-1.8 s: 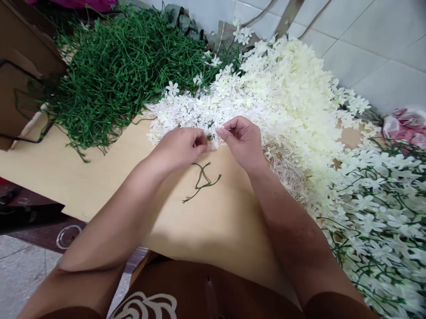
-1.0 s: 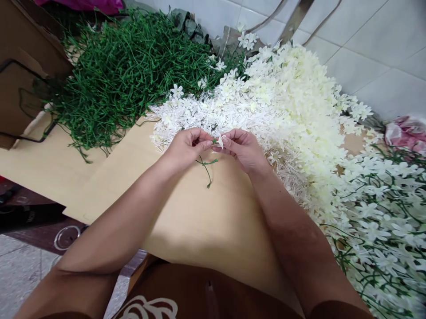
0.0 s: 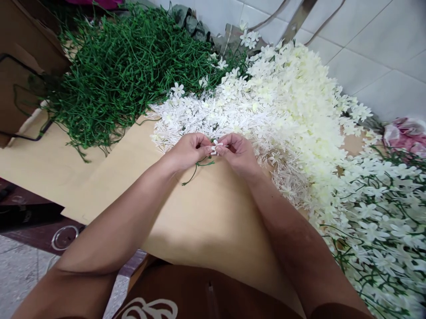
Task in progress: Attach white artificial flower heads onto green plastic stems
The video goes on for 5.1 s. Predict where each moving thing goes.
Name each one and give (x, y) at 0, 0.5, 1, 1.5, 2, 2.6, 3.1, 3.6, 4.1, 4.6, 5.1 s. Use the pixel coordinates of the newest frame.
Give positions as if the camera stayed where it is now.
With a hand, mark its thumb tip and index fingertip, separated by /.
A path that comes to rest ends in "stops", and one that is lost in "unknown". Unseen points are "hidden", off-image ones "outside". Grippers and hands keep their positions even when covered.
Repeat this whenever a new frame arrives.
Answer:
green forked plastic stem: (207, 161) (206, 162) (209, 159) (212, 161) (210, 162) (218, 139) (223, 137) (223, 139) (227, 162) (230, 173) (230, 173)
green forked plastic stem: (196, 169) (193, 169) (196, 165) (204, 172) (200, 171) (203, 161) (212, 149) (219, 156) (221, 174) (216, 172) (216, 172)
white artificial flower head: (214, 147) (216, 148) (221, 145) (224, 146) (220, 151) (234, 136) (238, 139) (228, 149) (242, 166) (246, 186) (246, 186)
left hand: (216, 152)/(210, 150) (212, 149)/(210, 149) (222, 148)/(215, 149) (221, 147)/(216, 154) (225, 148)/(213, 156) (221, 132)/(213, 145) (223, 141)/(219, 147) (222, 153)/(221, 151) (226, 159)/(225, 164) (224, 140)/(228, 138) (235, 132)/(233, 131)
right hand: (214, 147)/(221, 149) (213, 151)/(221, 150) (219, 147)/(224, 145) (221, 149)/(224, 145) (216, 155)/(224, 152) (227, 141)/(234, 141) (235, 138)/(241, 137) (225, 142)/(232, 141) (231, 142)/(231, 141) (251, 128)/(244, 123) (267, 116)/(265, 116)

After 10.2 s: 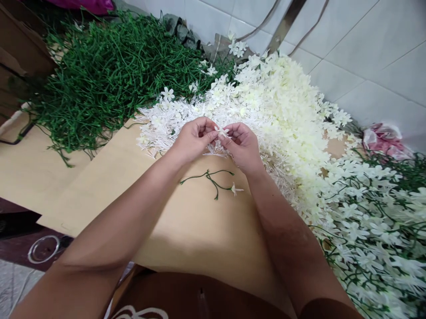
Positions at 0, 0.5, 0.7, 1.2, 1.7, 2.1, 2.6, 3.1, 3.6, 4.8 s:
green forked plastic stem: (206, 175) (206, 175) (206, 175) (206, 175) (206, 175) (206, 175) (206, 175) (220, 184) (212, 178) (216, 175)
white artificial flower head: (234, 189) (234, 189) (234, 189) (234, 189) (234, 189) (234, 189) (234, 189) (234, 189) (232, 180) (237, 179)
white artificial flower head: (220, 131) (220, 132) (219, 133) (220, 132) (223, 132) (225, 130) (230, 135) (254, 165) (244, 161) (238, 162)
left hand: (219, 134)/(216, 132) (218, 133)/(215, 130) (216, 134)/(215, 131) (214, 131)/(213, 128) (219, 130)/(216, 131) (223, 129)/(217, 130) (229, 132)/(221, 131) (226, 167)/(229, 170) (225, 160)/(227, 166) (239, 159)/(226, 169)
right hand: (218, 136)/(225, 132) (219, 134)/(225, 136) (217, 136)/(222, 137) (212, 139)/(222, 132) (223, 134)/(226, 136) (223, 134)/(224, 132) (224, 135)/(227, 136) (251, 159)/(253, 159) (241, 162)/(243, 161) (235, 163)/(238, 164)

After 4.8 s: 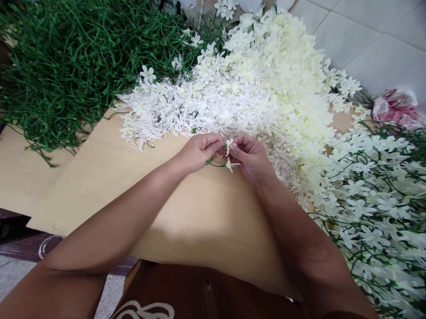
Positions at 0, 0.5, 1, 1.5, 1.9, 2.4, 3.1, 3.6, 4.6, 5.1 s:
white artificial flower head: (230, 165) (229, 166) (230, 169) (229, 168) (231, 164) (234, 171) (228, 176) stops
white artificial flower head: (229, 144) (230, 148) (229, 153) (226, 153) (230, 145) (230, 151) (227, 165) stops
left hand: (232, 142)/(219, 155) (236, 143)/(218, 157) (234, 148)/(221, 159) (234, 150)/(221, 160) (239, 142)/(217, 156) (236, 148)/(219, 159) (208, 136)/(207, 144) (207, 123)/(211, 123) (211, 111)/(208, 120) (212, 106)/(206, 126)
right hand: (228, 147)/(232, 148) (228, 152)/(233, 151) (225, 157)/(233, 155) (222, 157)/(231, 155) (230, 149)/(231, 149) (226, 154)/(233, 154) (233, 157)/(229, 158) (239, 133)/(236, 135) (235, 118)/(245, 127) (224, 122)/(232, 124)

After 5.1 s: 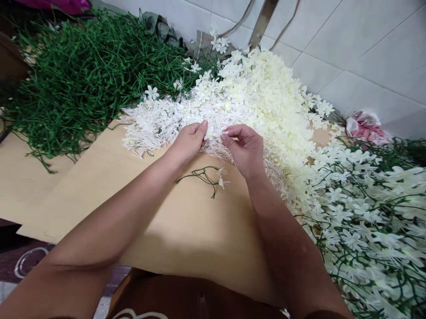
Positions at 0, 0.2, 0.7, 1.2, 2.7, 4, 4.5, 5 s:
green forked plastic stem: (208, 172) (208, 172) (208, 172) (208, 172) (208, 172) (210, 180) (206, 161) (204, 152)
green forked plastic stem: (197, 175) (197, 175) (197, 175) (197, 175) (197, 175) (209, 181) (199, 162) (196, 170)
white artificial flower head: (222, 183) (222, 183) (222, 183) (222, 183) (222, 183) (222, 183) (214, 164) (216, 173)
white artificial flower head: (220, 171) (220, 171) (220, 171) (220, 171) (220, 171) (220, 171) (216, 155) (220, 164)
white artificial flower head: (223, 135) (219, 133) (218, 137) (218, 141) (220, 137) (231, 140) (225, 141) (213, 150)
left hand: (208, 121)/(202, 138) (212, 127)/(203, 141) (215, 129)/(208, 143) (213, 136)/(212, 138) (217, 142)/(219, 135) (213, 168)/(213, 166) (212, 150)/(212, 153) (205, 154)/(205, 149)
right hand: (218, 135)/(225, 137) (220, 135)/(226, 137) (221, 136)/(226, 138) (224, 134)/(234, 137) (223, 138)/(224, 141) (230, 138)/(235, 137) (226, 144)/(229, 142) (214, 152)/(218, 149)

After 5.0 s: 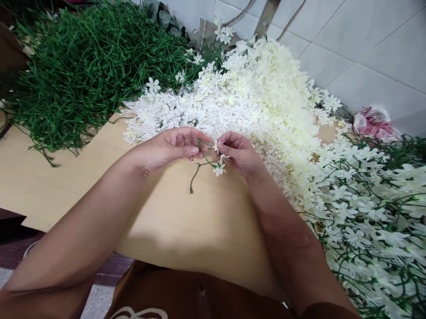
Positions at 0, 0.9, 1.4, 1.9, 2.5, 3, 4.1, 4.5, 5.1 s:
green forked plastic stem: (206, 147) (197, 144) (279, 114) hidden hidden hidden hidden hidden hidden
green forked plastic stem: (198, 166) (201, 167) (201, 167) (190, 170) (180, 172) (178, 176) (180, 177) (181, 176) (176, 175)
white artificial flower head: (219, 168) (219, 151) (327, 87) hidden hidden hidden hidden hidden hidden
white artificial flower head: (223, 159) (207, 133) (324, 62) hidden hidden hidden hidden hidden hidden
white artificial flower head: (216, 145) hidden hidden hidden (214, 142) (211, 144) (206, 153) (204, 153) (207, 150)
left hand: (208, 149)/(208, 144) (194, 141)/(192, 143) (236, 114)/(237, 121) unknown
right hand: (217, 147)/(221, 144) (218, 143)/(223, 140) (215, 143)/(220, 142) (234, 129)/(239, 129) (220, 142)/(224, 140) (213, 145)/(218, 144) (205, 154)/(211, 154) stops

